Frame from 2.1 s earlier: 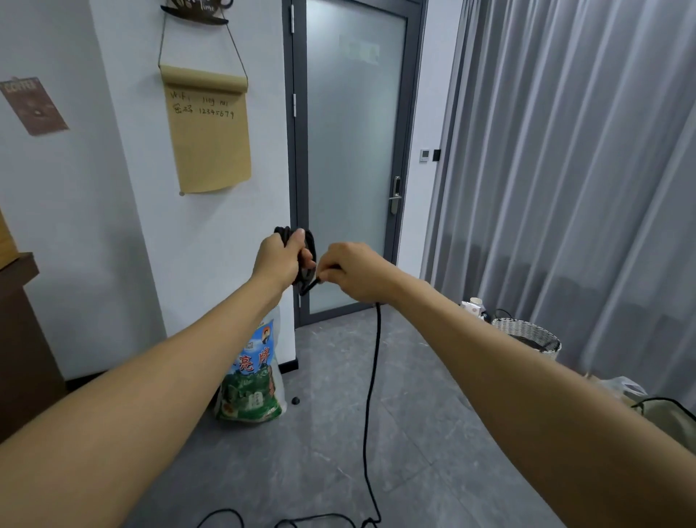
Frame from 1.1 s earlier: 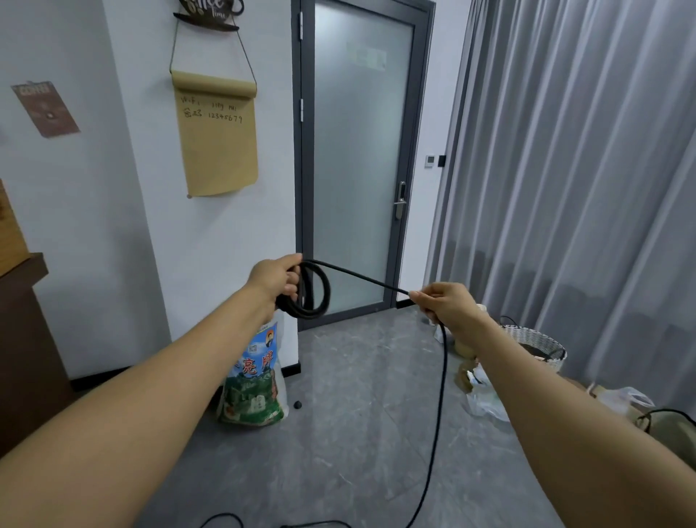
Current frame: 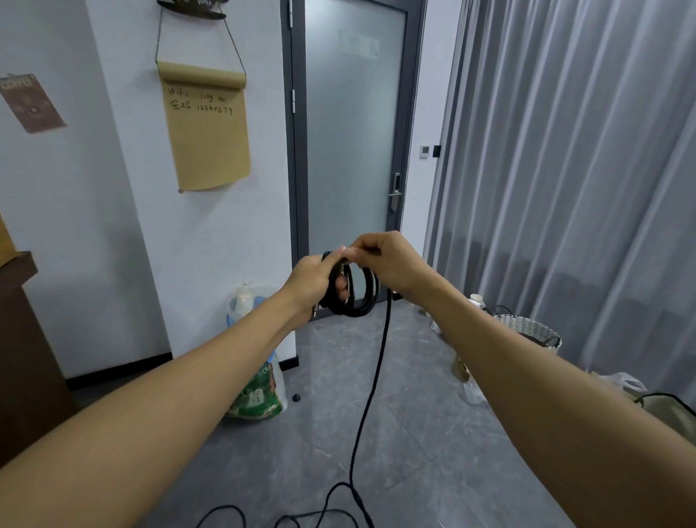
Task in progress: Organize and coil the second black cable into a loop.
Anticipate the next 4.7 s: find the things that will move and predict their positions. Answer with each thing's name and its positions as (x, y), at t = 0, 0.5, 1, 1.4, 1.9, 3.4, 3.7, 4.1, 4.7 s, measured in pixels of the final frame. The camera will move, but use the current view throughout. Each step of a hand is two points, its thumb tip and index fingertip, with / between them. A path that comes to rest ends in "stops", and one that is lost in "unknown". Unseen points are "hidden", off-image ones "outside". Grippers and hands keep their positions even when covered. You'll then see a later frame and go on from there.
long black cable: (352, 287) (341, 294) (253, 274) (293, 248) (349, 284) (342, 289) (348, 312) (356, 320) (363, 315)
left hand: (344, 244)/(348, 270) (348, 264)/(337, 278) (246, 239)/(244, 258) (297, 233)/(301, 259) (349, 248)/(352, 277) (353, 258)/(349, 286) (356, 271)/(346, 294) (369, 288)/(356, 297) (378, 280)/(368, 297)
right hand: (345, 249)/(346, 262) (360, 262)/(371, 279) (408, 285)/(407, 290) (370, 271)/(372, 284) (350, 257)/(359, 269) (343, 283)/(345, 293) (347, 298)/(362, 290) (359, 318)/(346, 300) (365, 293)/(364, 299)

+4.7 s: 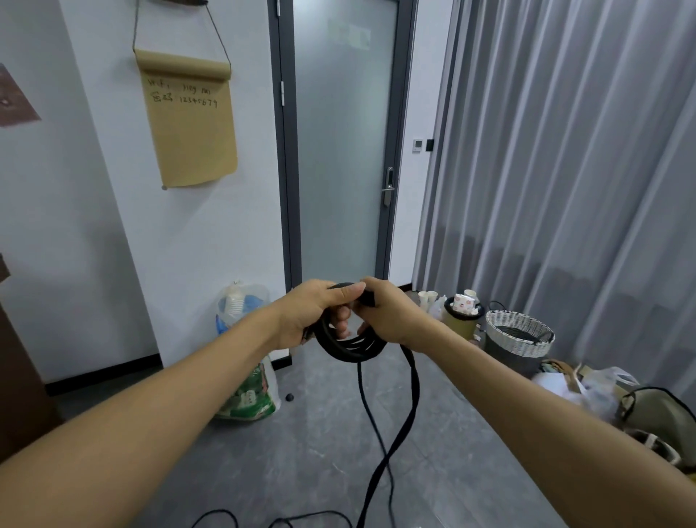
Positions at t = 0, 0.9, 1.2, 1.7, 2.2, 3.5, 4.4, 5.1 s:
long black cable: (351, 324) (328, 317) (322, 317) (280, 282) (339, 253) (329, 304) (253, 303) (302, 289)
left hand: (367, 287)/(356, 305) (335, 273)/(312, 296) (320, 276)/(307, 298) (258, 246)/(259, 272) (319, 216)/(317, 235) (325, 251)/(320, 287) (256, 266)/(235, 282) (300, 256)/(292, 274)
right hand: (354, 299)/(352, 306) (368, 316)/(369, 325) (397, 301)/(397, 307) (457, 357)/(448, 354) (334, 337)/(333, 338) (314, 272)/(339, 284) (432, 272)/(432, 287) (378, 327)/(364, 313)

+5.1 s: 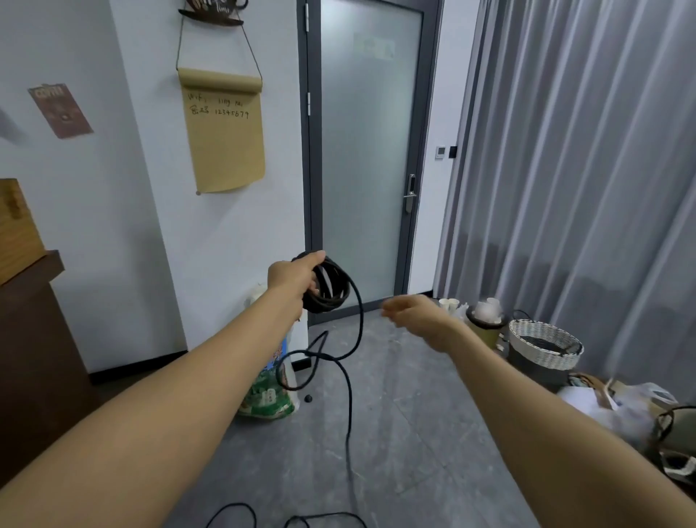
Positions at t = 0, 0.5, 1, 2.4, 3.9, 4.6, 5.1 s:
long black cable: (325, 283) (285, 279) (278, 279) (345, 309) (273, 292) (303, 269) (337, 286)
left hand: (324, 253)/(316, 269) (278, 251)/(272, 265) (270, 251)/(263, 267) (347, 263)/(332, 289) (258, 257)/(257, 279) (289, 235)/(291, 259) (343, 241)/(327, 272)
right hand: (396, 322)/(382, 309) (395, 330)/(394, 339) (428, 330)/(425, 342) (352, 271)/(367, 290) (405, 262)/(403, 280) (399, 294)/(409, 300) (342, 257)/(342, 270)

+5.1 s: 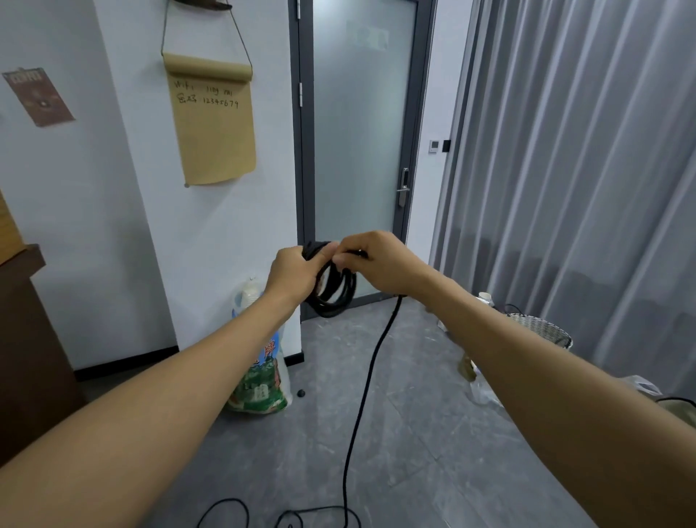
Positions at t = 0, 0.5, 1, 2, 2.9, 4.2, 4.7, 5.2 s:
long black cable: (331, 283) (337, 301) (258, 289) (352, 297) (274, 300) (318, 314) (278, 297) (343, 330)
left hand: (337, 237)/(321, 269) (352, 275)/(339, 289) (261, 258)/(246, 276) (332, 254)/(345, 271) (263, 262)/(259, 277) (314, 283)/(304, 291) (284, 269)/(282, 296) (336, 275)/(337, 311)
right hand: (336, 254)/(336, 266) (364, 265)/(386, 281) (427, 294)/(429, 301) (352, 248)/(351, 267) (422, 297)/(424, 302) (391, 290)/(397, 305) (373, 308)/(368, 316) (327, 286)/(338, 297)

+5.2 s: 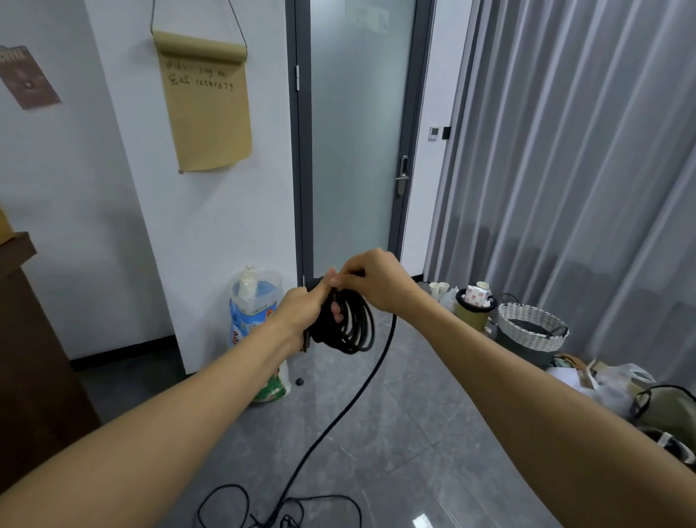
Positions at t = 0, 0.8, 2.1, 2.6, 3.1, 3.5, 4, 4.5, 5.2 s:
long black cable: (345, 320) (263, 319) (359, 334) (359, 339) (360, 342) (358, 343) (360, 337) (356, 329) (369, 336)
left hand: (338, 264)/(338, 301) (270, 289)/(258, 302) (368, 317)/(353, 316) (354, 317)/(351, 316) (363, 293)/(347, 319) (356, 296)/(344, 320) (356, 290)/(346, 315) (363, 282)/(345, 295) (390, 292)/(366, 295)
right hand: (328, 275)/(339, 286) (417, 308)/(420, 313) (359, 326)/(351, 292) (366, 315)/(360, 317) (365, 315)/(362, 322) (368, 297)/(368, 303) (362, 276)/(361, 310) (355, 328)/(358, 318) (368, 329)/(366, 327)

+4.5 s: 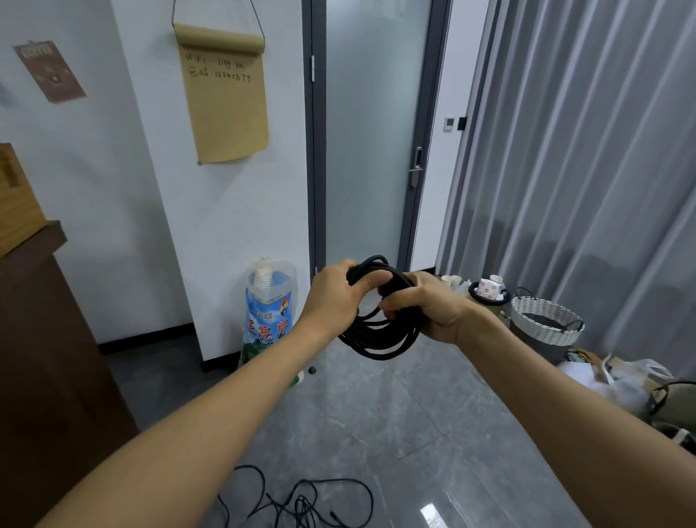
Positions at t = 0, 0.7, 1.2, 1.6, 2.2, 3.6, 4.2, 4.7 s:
long black cable: (381, 311) (393, 318) (386, 310) (395, 307) (389, 298) (359, 259) (358, 255) (367, 254)
left hand: (387, 267)/(369, 280) (415, 275)/(390, 279) (407, 271)/(382, 272) (417, 270)/(388, 269) (404, 262)/(373, 266) (341, 215)/(350, 246) (348, 210)/(344, 239) (365, 214)/(349, 236)
right hand: (380, 310)/(383, 300) (392, 312)/(391, 309) (387, 305)/(373, 290) (400, 307)/(388, 299) (418, 299)/(425, 303) (393, 237)/(386, 247) (361, 241)/(361, 240) (367, 265)/(364, 248)

